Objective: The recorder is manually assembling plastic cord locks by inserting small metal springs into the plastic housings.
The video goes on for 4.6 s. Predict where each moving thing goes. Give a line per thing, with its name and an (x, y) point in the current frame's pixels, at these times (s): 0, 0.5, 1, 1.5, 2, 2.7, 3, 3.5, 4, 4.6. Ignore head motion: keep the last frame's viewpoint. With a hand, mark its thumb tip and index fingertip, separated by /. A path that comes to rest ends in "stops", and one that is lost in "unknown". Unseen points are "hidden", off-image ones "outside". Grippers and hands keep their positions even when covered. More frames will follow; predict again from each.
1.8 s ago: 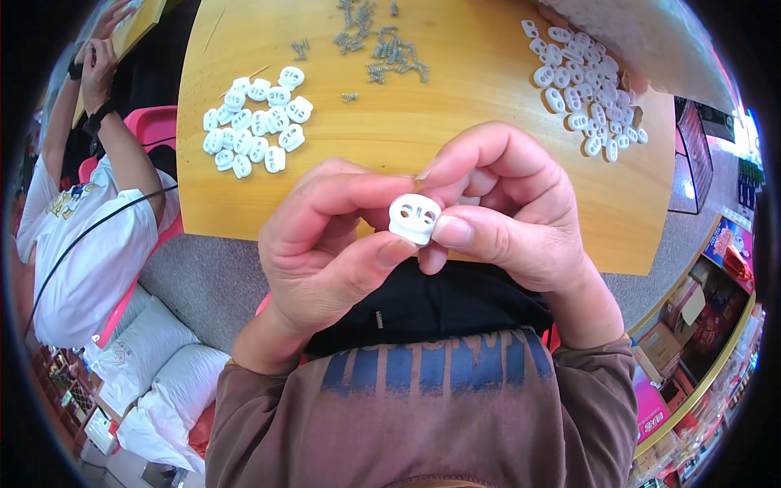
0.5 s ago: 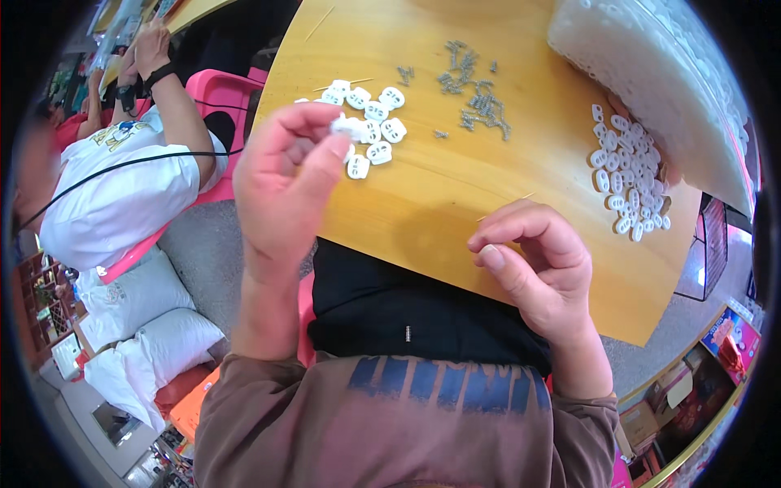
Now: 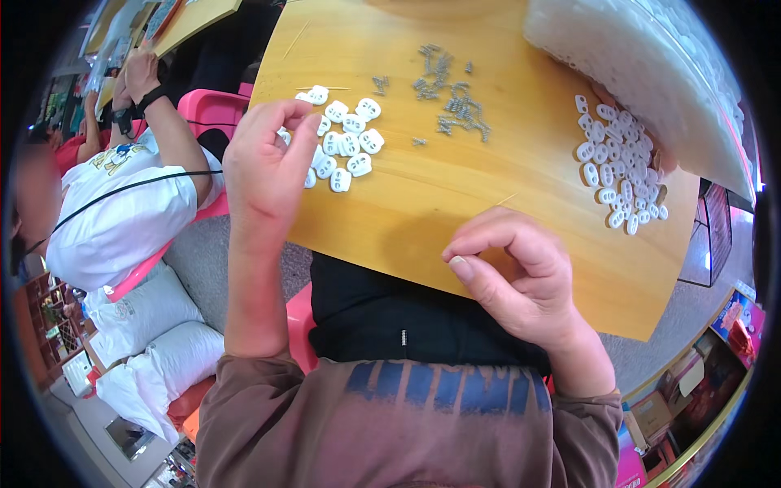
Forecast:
small metal spring: (421, 142) (421, 142) (421, 142) (450, 161) (482, 187) (495, 198) (499, 197) (494, 193) (491, 198) (492, 241)
small metal spring: (416, 142) (416, 142) (416, 142) (445, 161) (478, 187) (491, 199) (497, 198) (492, 192) (489, 199) (490, 238)
left hand: (312, 122)/(306, 110) (403, 135)/(408, 124) (410, 142)/(413, 137) (417, 153)/(427, 144) (456, 187)/(459, 184) (471, 198)/(476, 197) (464, 190)/(474, 194) (466, 191)/(486, 177) (466, 192)/(474, 195) (470, 239)/(472, 223)
right hand: (465, 261)/(465, 250) (454, 270)/(455, 263) (450, 269)/(451, 262) (449, 267)/(451, 261) (493, 215)/(490, 179) (506, 212)/(491, 191) (507, 206)/(498, 190) (506, 200)/(505, 193) (504, 201)/(497, 195) (511, 226)/(495, 237)

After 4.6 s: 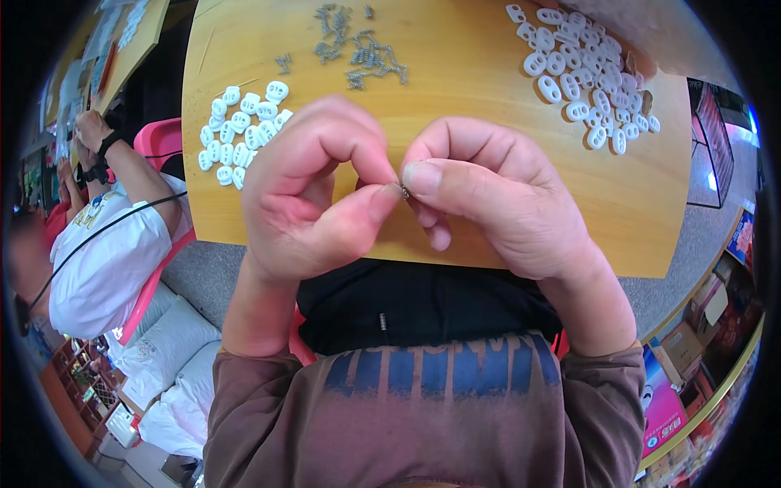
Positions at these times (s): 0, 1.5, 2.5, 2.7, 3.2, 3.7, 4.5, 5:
small metal spring: (405, 193) (401, 171) (377, 160) (374, 167) (369, 179) (436, 161) (604, 194) (596, 180)
small metal spring: (402, 190) (391, 172) (373, 158) (373, 142) hidden hidden hidden hidden
white oval cord lock housing: (535, 63) (535, 63) (535, 63) (535, 63) (535, 63) (535, 63) (527, 94) (520, 116)
left hand: (384, 197)/(374, 177) (380, 171)/(371, 158) (336, 152)/(351, 152) (339, 136)/(347, 130) (356, 84)/(348, 85) (399, 89)/(394, 84) (535, 112)/(541, 99) (521, 125)/(530, 101)
right hand: (420, 168)/(413, 186) (415, 182)/(409, 168) (390, 184)/(388, 165) (393, 170)/(400, 164) (392, 182)/(396, 178) (453, 162)/(458, 167) (606, 204)/(617, 209) (610, 193)/(620, 195)

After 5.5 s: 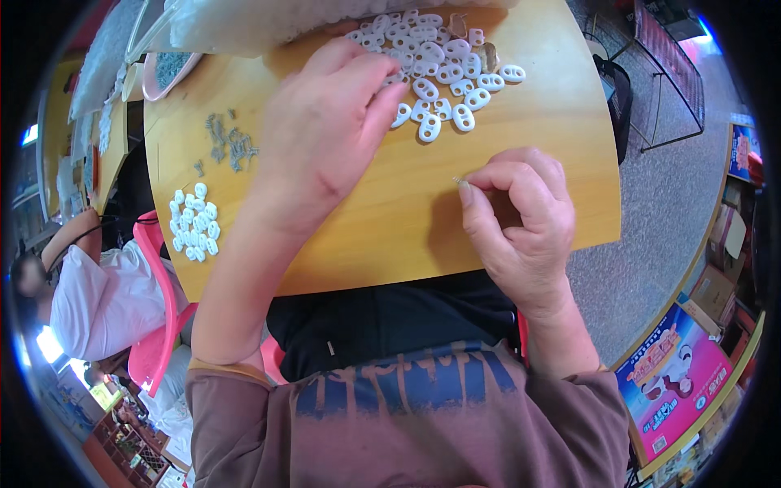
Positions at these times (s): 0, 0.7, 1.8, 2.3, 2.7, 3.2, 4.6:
small metal spring: (459, 181) (459, 183) (461, 231) (456, 228) (453, 227) (449, 230) (436, 241)
white two-hole cord lock plunger: hidden hidden (442, 228) (438, 226) (437, 227) (436, 229) (425, 238)
left hand: (394, 92)/(388, 81) (395, 83)/(386, 71) (429, 222)/(429, 204) (425, 228)/(424, 205) unknown
right hand: (481, 187)/(488, 188) (481, 189)/(488, 190) (470, 237)/(477, 229) (461, 231)/(473, 228) (460, 230)/(470, 228) (451, 236)/(462, 231) (441, 246)/(444, 245)

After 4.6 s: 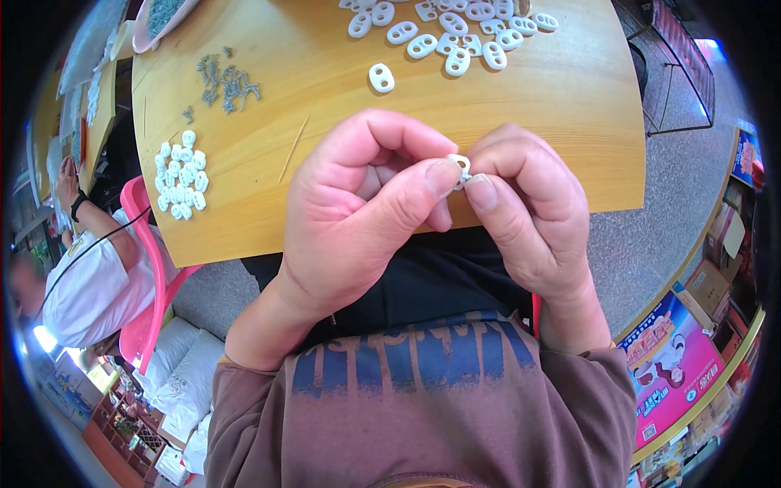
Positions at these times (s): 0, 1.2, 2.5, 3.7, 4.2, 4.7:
small metal spring: (467, 177) (457, 181) (482, 165) stops
white two-hole cord lock plunger: (456, 171) (438, 174) (441, 173) (453, 166) stops
left hand: (441, 173)/(437, 148) (424, 182)/(419, 158) (422, 175)/(419, 145) (435, 171)/(432, 142) (439, 174)/(437, 145) (440, 170)/(438, 148)
right hand: (475, 183)/(476, 183) (462, 194)/(466, 178) (500, 155)/(478, 149) (502, 159)/(481, 156) (508, 163)/(486, 160) (508, 167)/(482, 161)

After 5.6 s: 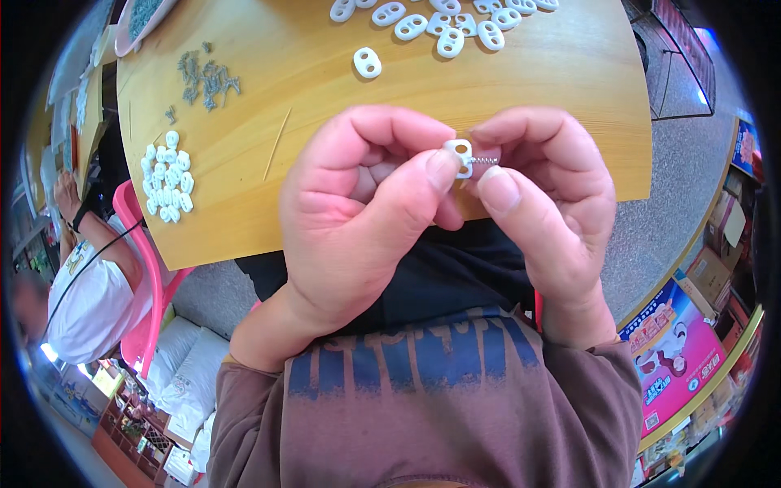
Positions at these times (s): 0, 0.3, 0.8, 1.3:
small metal spring: (484, 161) (475, 160) stops
right hand: (504, 174)/(482, 140) (493, 176)/(484, 154) (492, 162)/(479, 156) (500, 156)/(488, 154)

